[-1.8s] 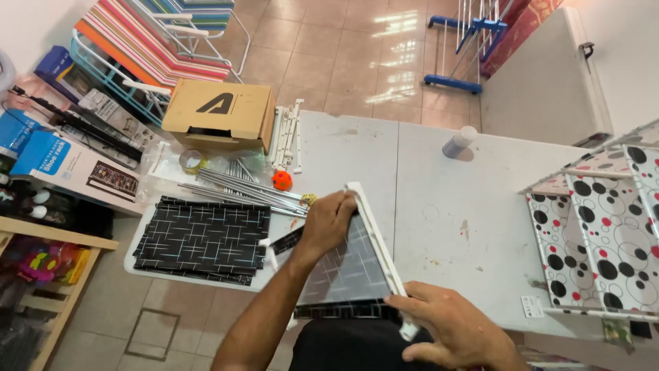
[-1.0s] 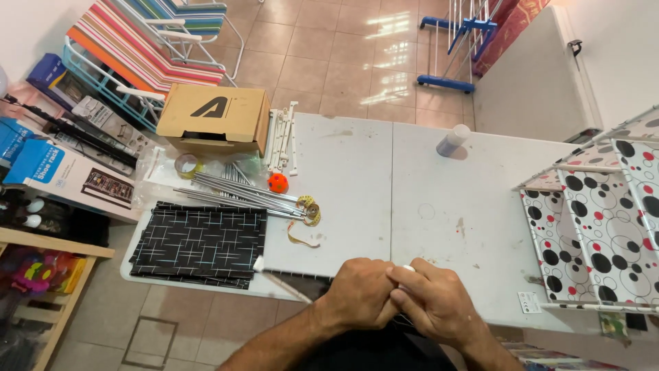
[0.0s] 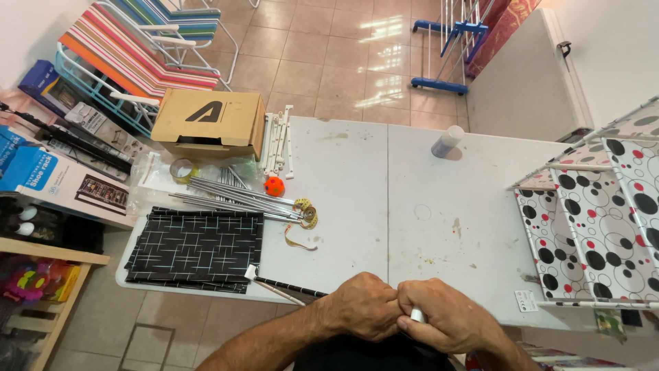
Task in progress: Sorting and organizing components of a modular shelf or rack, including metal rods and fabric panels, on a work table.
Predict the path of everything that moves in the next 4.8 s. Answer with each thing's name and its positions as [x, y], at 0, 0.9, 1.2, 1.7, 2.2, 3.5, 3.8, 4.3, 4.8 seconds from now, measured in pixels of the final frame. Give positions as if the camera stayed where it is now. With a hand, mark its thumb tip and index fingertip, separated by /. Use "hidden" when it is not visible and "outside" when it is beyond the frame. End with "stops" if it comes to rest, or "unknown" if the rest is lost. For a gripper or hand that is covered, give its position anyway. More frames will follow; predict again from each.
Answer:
white plastic side bracket: [417, 314] [402, 272] [406, 288] [416, 308] [426, 298] [388, 270] [368, 258] [424, 225] [430, 263]
white plastic side bracket: [276, 291] hidden hidden [267, 265] [269, 277] [229, 262] [246, 272] [320, 253] [326, 243]
black grid-patterned fabric panel: [295, 291] [345, 301] [312, 268] [312, 283] [307, 284] [298, 260] [343, 267] [374, 238] [341, 248]
silver metal rod: hidden hidden hidden hidden hidden [390, 239] [366, 188] [435, 186] hidden
left hand: [408, 321]/[399, 311] [387, 241]/[388, 224] [400, 312]/[404, 290] [412, 303]/[400, 301] [419, 298]/[399, 293] [391, 245]/[365, 249] [365, 187]/[347, 207] [427, 319]/[420, 279] [411, 268]/[407, 259]
right hand: [401, 319]/[411, 315] [378, 312]/[386, 296] [399, 293]/[410, 286] [401, 317]/[413, 311] [408, 304]/[423, 303] [414, 302]/[423, 236] [403, 293]/[397, 283] [424, 253]/[428, 219] [411, 278]/[429, 257]

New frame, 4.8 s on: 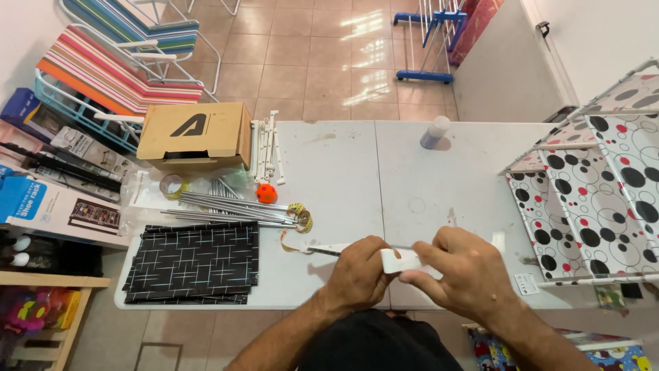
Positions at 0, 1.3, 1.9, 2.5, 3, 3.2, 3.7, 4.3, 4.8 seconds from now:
white plastic side bracket: [422, 259] [554, 295] [370, 181] [268, 160] [276, 169] stops
white plastic side bracket: [314, 248] [232, 309] [316, 281] [298, 287] [285, 291] [204, 364] [151, 337] [3, 350] outside
black grid-patterned fabric panel: [329, 253] [352, 298] [320, 293] [313, 348] [304, 284] [296, 290] [271, 271] [208, 274] [202, 259]
silver metal rod: hidden [407, 286] [341, 240] [303, 304] [309, 238] [308, 229] [292, 237] [83, 275] outside
silver metal rod: hidden [334, 273] [292, 327] [277, 314] [266, 305] [253, 292] [174, 334] [105, 370] outside
left hand: [400, 266]/[396, 257] [336, 277]/[320, 282] [300, 322]/[299, 337] outside [272, 302]/[274, 314] [257, 297]/[257, 295] outside/[108, 346] outside/[19, 357] outside
right hand: [402, 277]/[418, 253] [593, 294]/[594, 306] [399, 178]/[404, 182] [274, 175]/[280, 170] [313, 258]/[294, 238] [292, 277]/[289, 279] [327, 223]/[331, 218] [253, 242]/[254, 246] [242, 252]/[248, 257]

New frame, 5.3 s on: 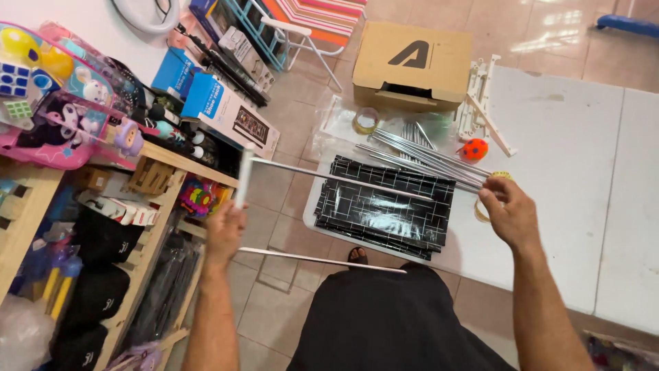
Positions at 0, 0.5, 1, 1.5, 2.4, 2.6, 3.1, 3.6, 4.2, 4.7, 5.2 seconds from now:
white plastic side bracket: [242, 191] [341, 153] [355, 195] [371, 162] [319, 196] [315, 207] [339, 250] [348, 258] [367, 161] [395, 135] [364, 124]
silver metal rod: [345, 180] [415, 195] [471, 179] [463, 195] [554, 139] [588, 164] [521, 90] [431, 151] hidden hidden hidden
silver metal rod: [324, 261] [373, 232] [431, 227] [428, 211] [418, 194] [416, 238] [455, 266] [450, 231] [427, 234] [449, 224] [434, 204]
left hand: [235, 206]/[246, 208] [339, 163]/[332, 118] [381, 124]/[376, 145] [392, 124]/[386, 139] [300, 124]/[308, 135] [307, 137]/[313, 153] [334, 203]/[336, 201] [366, 258]/[369, 271] [377, 178]/[371, 189] [378, 180]/[368, 197] [355, 170]/[349, 195]
right hand: [480, 190]/[487, 180] [448, 212]/[457, 241] [477, 185]/[494, 198] [481, 210]/[503, 230] [579, 172]/[578, 180] [568, 186]/[566, 189] [499, 135]/[497, 135] [474, 172]/[476, 158] [460, 246]/[462, 266] [469, 225]/[496, 248] [458, 212]/[478, 225]

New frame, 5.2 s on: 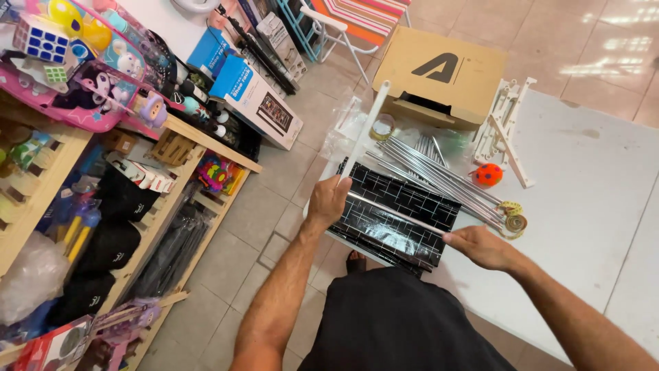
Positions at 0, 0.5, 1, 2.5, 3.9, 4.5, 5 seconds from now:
white plastic side bracket: [364, 134] [361, 142] [361, 128] [374, 133] [468, 201] [491, 143] [517, 151]
silver metal rod: [422, 225] [443, 221] [428, 226] [427, 227] [444, 181] hidden hidden
left hand: [348, 178]/[340, 201] [351, 176]/[349, 202] [348, 174]/[339, 193] [349, 179]/[344, 183] [439, 242]/[435, 229] [409, 297]/[404, 287] [457, 329]/[452, 314]
right hand: [445, 237]/[463, 254] [455, 231]/[479, 241] [452, 240]/[474, 258] [467, 246]/[485, 271] [426, 226]/[426, 220] [482, 149]/[497, 142] [563, 301]/[557, 294]

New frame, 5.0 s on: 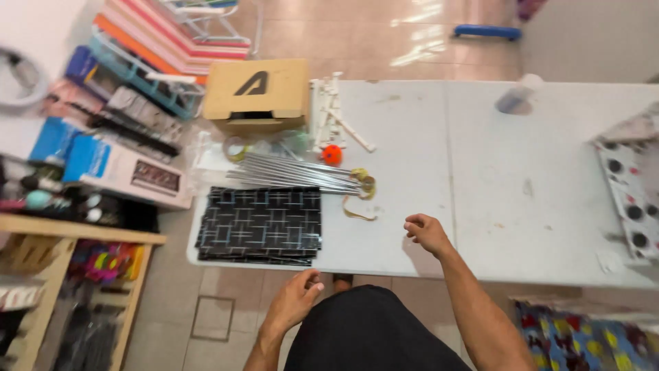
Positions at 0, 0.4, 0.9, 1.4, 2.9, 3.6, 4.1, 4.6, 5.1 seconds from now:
folded polka-dot fabric panel: hidden outside outside outside [572, 202] hidden hidden hidden hidden
left hand: [319, 285]/[319, 276] [371, 328]/[371, 317] [451, 281]/[446, 273] [544, 267]/[533, 262] [556, 285]/[543, 274] [598, 271]/[584, 265] [535, 274]/[520, 265] [315, 245]/[313, 243] [259, 255]/[244, 270]
right hand: [407, 225]/[406, 223] [571, 296]/[566, 292] outside outside [574, 252]/[578, 251] unknown

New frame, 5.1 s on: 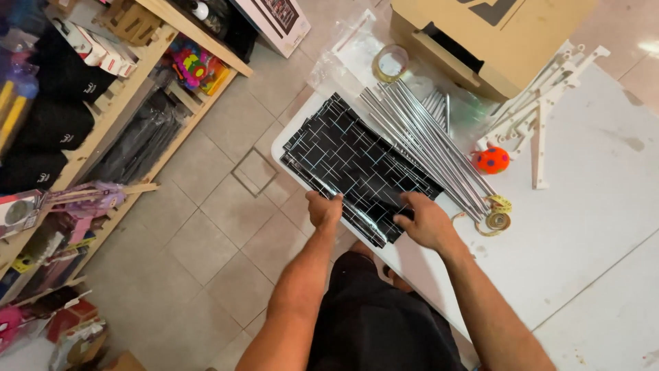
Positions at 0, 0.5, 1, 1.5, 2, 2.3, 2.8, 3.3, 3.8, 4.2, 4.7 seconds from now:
black grid-patterned fabric panel: [360, 165] [346, 178] [337, 186] [339, 186] [432, 223] [474, 302] outside [596, 289] [581, 275] [571, 277] [571, 277]
stack of large black grid-patterned panels: [358, 169] [345, 180] [336, 189] [338, 189] [431, 223] [474, 302] outside [596, 289] [581, 274] [570, 277] [570, 277]
left hand: [342, 197]/[319, 196] [332, 200]/[320, 204] [330, 208]/[326, 217] [336, 203]/[328, 205] [375, 227]/[384, 226] [425, 273]/[434, 276] [577, 330]/[596, 342] [564, 286]/[564, 279] [480, 272]/[476, 261] [363, 206]/[348, 184] [323, 161]/[310, 135]
right hand: [396, 220]/[401, 199] [371, 176]/[380, 155] [357, 192]/[369, 170] [372, 206]/[378, 198] [420, 202]/[424, 197] [497, 246]/[484, 219] outside/[588, 358] [582, 330]/[590, 328] [581, 331]/[605, 341] [490, 280]/[497, 267] [372, 223]/[386, 220]

